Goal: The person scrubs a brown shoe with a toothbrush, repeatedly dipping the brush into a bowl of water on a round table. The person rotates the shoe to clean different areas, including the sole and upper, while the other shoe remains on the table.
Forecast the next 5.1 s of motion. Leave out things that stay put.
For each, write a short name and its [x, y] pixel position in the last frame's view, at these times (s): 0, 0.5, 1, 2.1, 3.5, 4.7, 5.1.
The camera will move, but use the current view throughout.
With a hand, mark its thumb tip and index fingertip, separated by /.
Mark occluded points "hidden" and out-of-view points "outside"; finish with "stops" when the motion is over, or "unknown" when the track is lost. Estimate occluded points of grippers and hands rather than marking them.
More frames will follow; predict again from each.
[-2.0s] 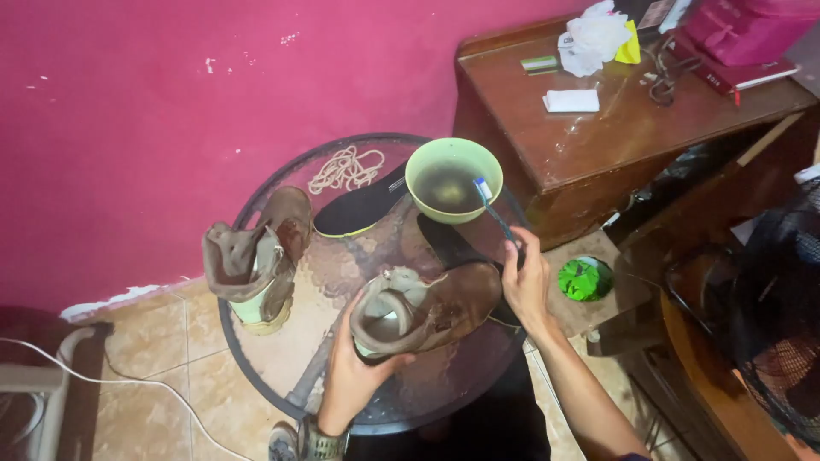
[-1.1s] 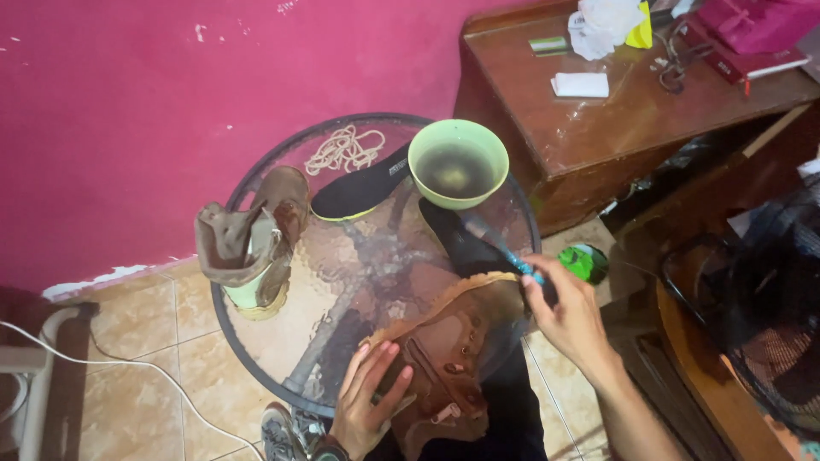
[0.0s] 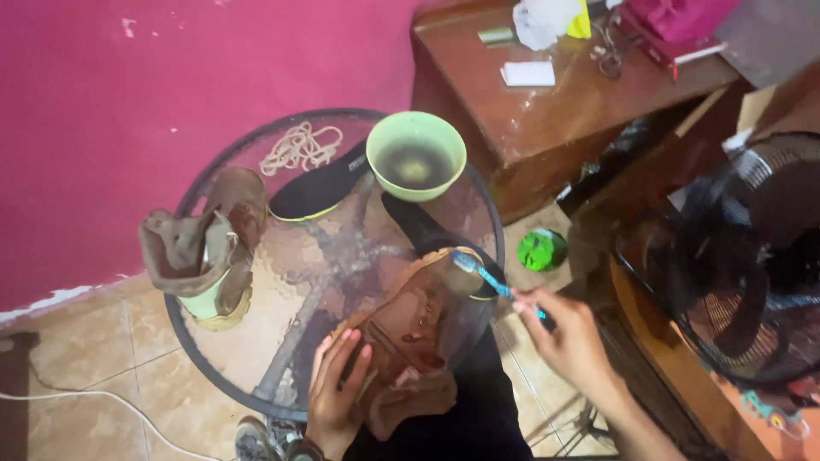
brown boot with pale green heel: [410, 330] [385, 297] [393, 295] [408, 296] [387, 299] [389, 294] [389, 290]
blue toothbrush: [495, 284] [481, 268] [436, 301] [429, 307] [440, 307] [474, 288] [477, 281]
left hand: [373, 372]/[370, 350] [379, 363]/[316, 299] [352, 300]/[322, 276] [333, 315]/[337, 306] [317, 319]/[333, 310] [343, 291]/[342, 310] [342, 286]/[341, 303]
right hand: [514, 310]/[510, 308] [496, 285]/[493, 277] [460, 325]/[453, 311] [457, 332]/[450, 322] [464, 332]/[456, 315] [487, 313]/[481, 300] [489, 311]/[483, 293]

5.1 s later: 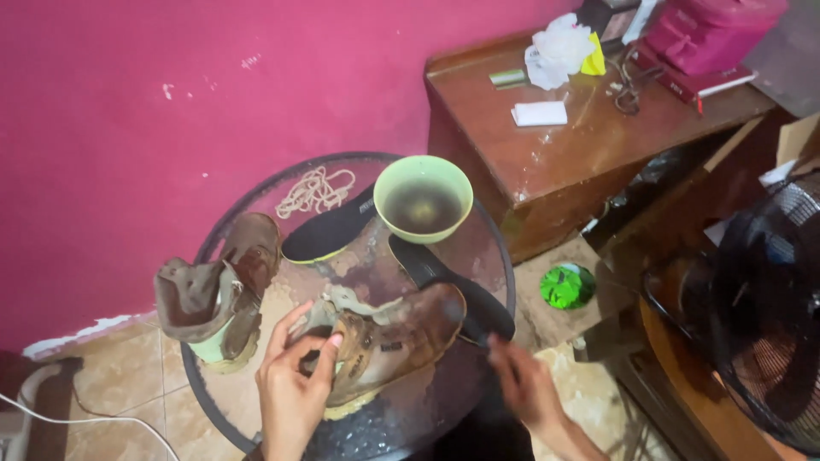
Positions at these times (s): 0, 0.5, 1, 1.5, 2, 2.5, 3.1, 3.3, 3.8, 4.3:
blue toothbrush: [483, 327] [487, 316] [490, 319] [474, 351] [458, 357] [460, 352] [456, 353] [436, 378] [418, 392] [418, 375]
left hand: [334, 337]/[334, 353] [330, 337]/[334, 352] [324, 326]/[326, 343] [332, 320]/[332, 339] [331, 339]/[335, 349] [338, 350]/[344, 357] [342, 361]/[347, 364] [343, 360]/[346, 362] [343, 361]/[346, 362] [355, 371]/[349, 368]
right hand: [495, 359]/[490, 340] [497, 347]/[497, 328] [500, 351]/[501, 335] [505, 384]/[493, 371] [481, 390]/[467, 365] [500, 378]/[483, 369] [481, 377]/[473, 353] [455, 407]/[449, 385] [436, 419]/[430, 404] [435, 406]/[433, 397]

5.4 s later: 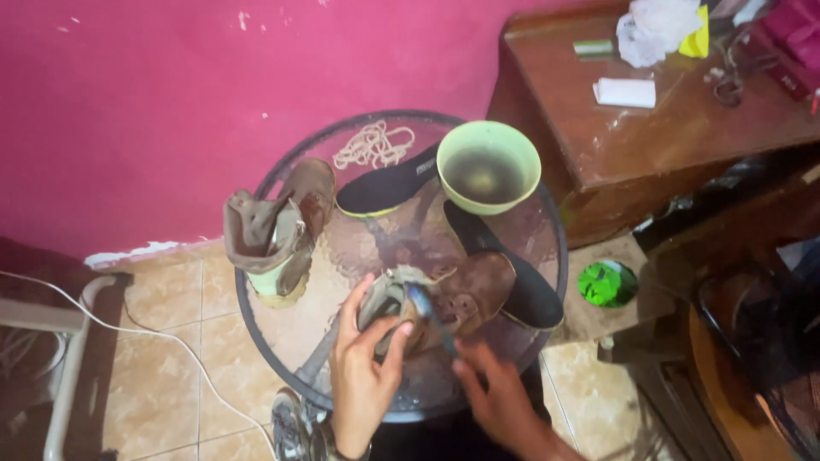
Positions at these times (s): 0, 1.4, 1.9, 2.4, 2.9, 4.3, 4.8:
brown boot with pale green heel: [436, 302] [433, 301] [432, 301] [430, 303] [430, 306] [420, 294] [422, 295]
blue toothbrush: [441, 330] [460, 330] [450, 352] [444, 359] [441, 337] [445, 339] [463, 321]
left hand: [404, 326]/[405, 321] [404, 325]/[402, 318] [403, 325]/[400, 318] [396, 323]/[400, 321] [389, 345]/[393, 342] [380, 314]/[381, 312] [380, 312]/[384, 312]
right hand: [458, 368]/[454, 345] [473, 359]/[472, 354] [462, 387]/[463, 373] [457, 393]/[456, 370] [455, 376]/[457, 351] [463, 359]/[459, 348] [483, 346]/[483, 347]

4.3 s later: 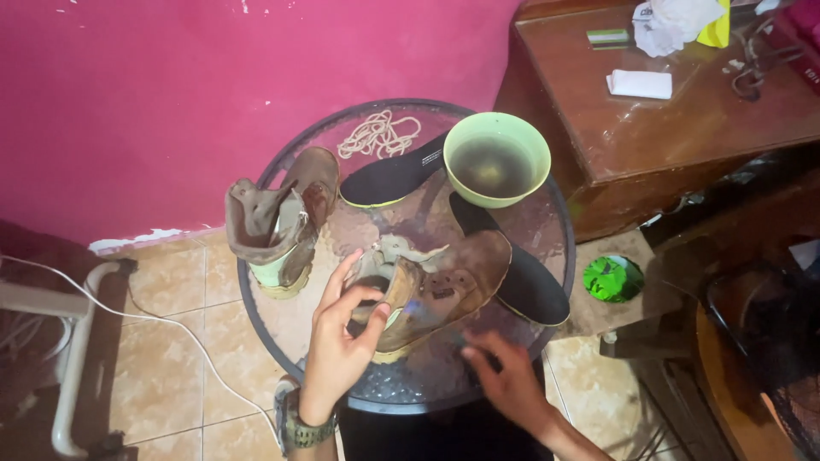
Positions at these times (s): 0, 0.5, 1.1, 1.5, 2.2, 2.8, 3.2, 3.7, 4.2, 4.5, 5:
brown boot with pale green heel: [425, 288] [427, 289] [422, 286] [417, 289] [414, 289] [412, 285] [410, 281] [399, 280] [398, 276] [399, 276] [399, 268]
blue toothbrush: [448, 333] [468, 316] [475, 301] [467, 323] [464, 319] [466, 318] [462, 305] [453, 308] [495, 276] [501, 282] [514, 263]
left hand: [384, 307]/[385, 306] [384, 306]/[388, 305] [373, 291]/[363, 292] [377, 303]/[369, 305] [373, 298]/[365, 296] [366, 291]/[363, 290] [353, 281]/[357, 277] [348, 288]/[304, 253] [342, 286]/[321, 254] [350, 284]/[322, 254] [345, 275]/[329, 250]
right hand: [467, 354]/[463, 343] [488, 341]/[488, 342] [487, 324]/[487, 326] [476, 353]/[475, 347] [481, 346]/[476, 333] [483, 342]/[483, 350] [477, 339]/[470, 338] [465, 337]/[468, 321] [508, 308]/[511, 293] [522, 310]/[514, 307] [523, 292]/[517, 287]

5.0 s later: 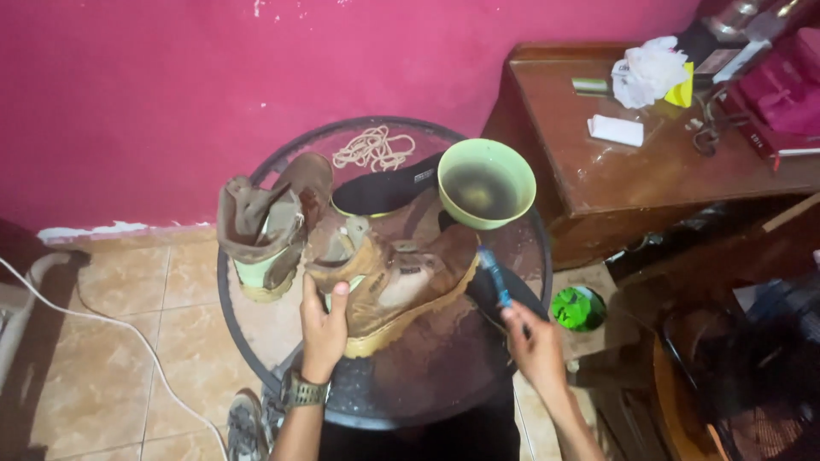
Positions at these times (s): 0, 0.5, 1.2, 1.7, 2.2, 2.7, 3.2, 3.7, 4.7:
blue toothbrush: [500, 286] [496, 285] [458, 331] [436, 334] [419, 340] [408, 336] [403, 318] [408, 290] [404, 301]
left hand: [340, 282]/[323, 257] [335, 276]/[326, 255] [334, 274]/[320, 251] [335, 278]/[320, 253] [338, 283]/[324, 259] [337, 284]/[324, 268] [339, 286]/[311, 269] [341, 289]/[314, 270] [341, 294]/[324, 268]
right hand: [507, 314]/[500, 308] [505, 313]/[498, 305] [473, 353]/[471, 338] [454, 359]/[451, 343] [437, 363]/[435, 349] [426, 358]/[424, 342] [421, 341]/[422, 323] [420, 315]/[418, 313] [419, 325]/[422, 327]

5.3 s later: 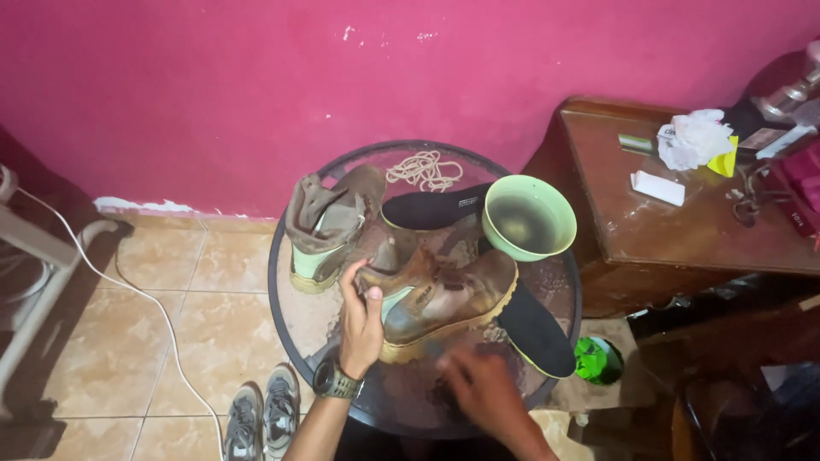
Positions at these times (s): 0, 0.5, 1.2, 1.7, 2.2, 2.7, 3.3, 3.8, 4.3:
brown boot with pale green heel: [436, 292] [440, 293] [436, 290] [437, 288] [428, 289] [432, 291] [441, 293] [446, 295] [452, 291]
blue toothbrush: [432, 350] [424, 364] [426, 370] [425, 338] [407, 310] [409, 319] [430, 316] [432, 347] [433, 359]
left hand: [372, 290]/[363, 263] [376, 287]/[359, 266] [372, 291]/[360, 265] [359, 299]/[360, 266] [367, 319]/[365, 266] [385, 334]/[378, 260] [373, 299]/[379, 261] [373, 301]/[379, 257] [398, 295]/[390, 272]
right hand: [441, 364]/[447, 374] [435, 385]/[436, 384] [441, 390]/[441, 382] [450, 353]/[446, 346] [434, 325]/[448, 335] [434, 341]/[450, 321] [457, 349]/[461, 332] [452, 367]/[457, 370] [450, 376]/[465, 383]

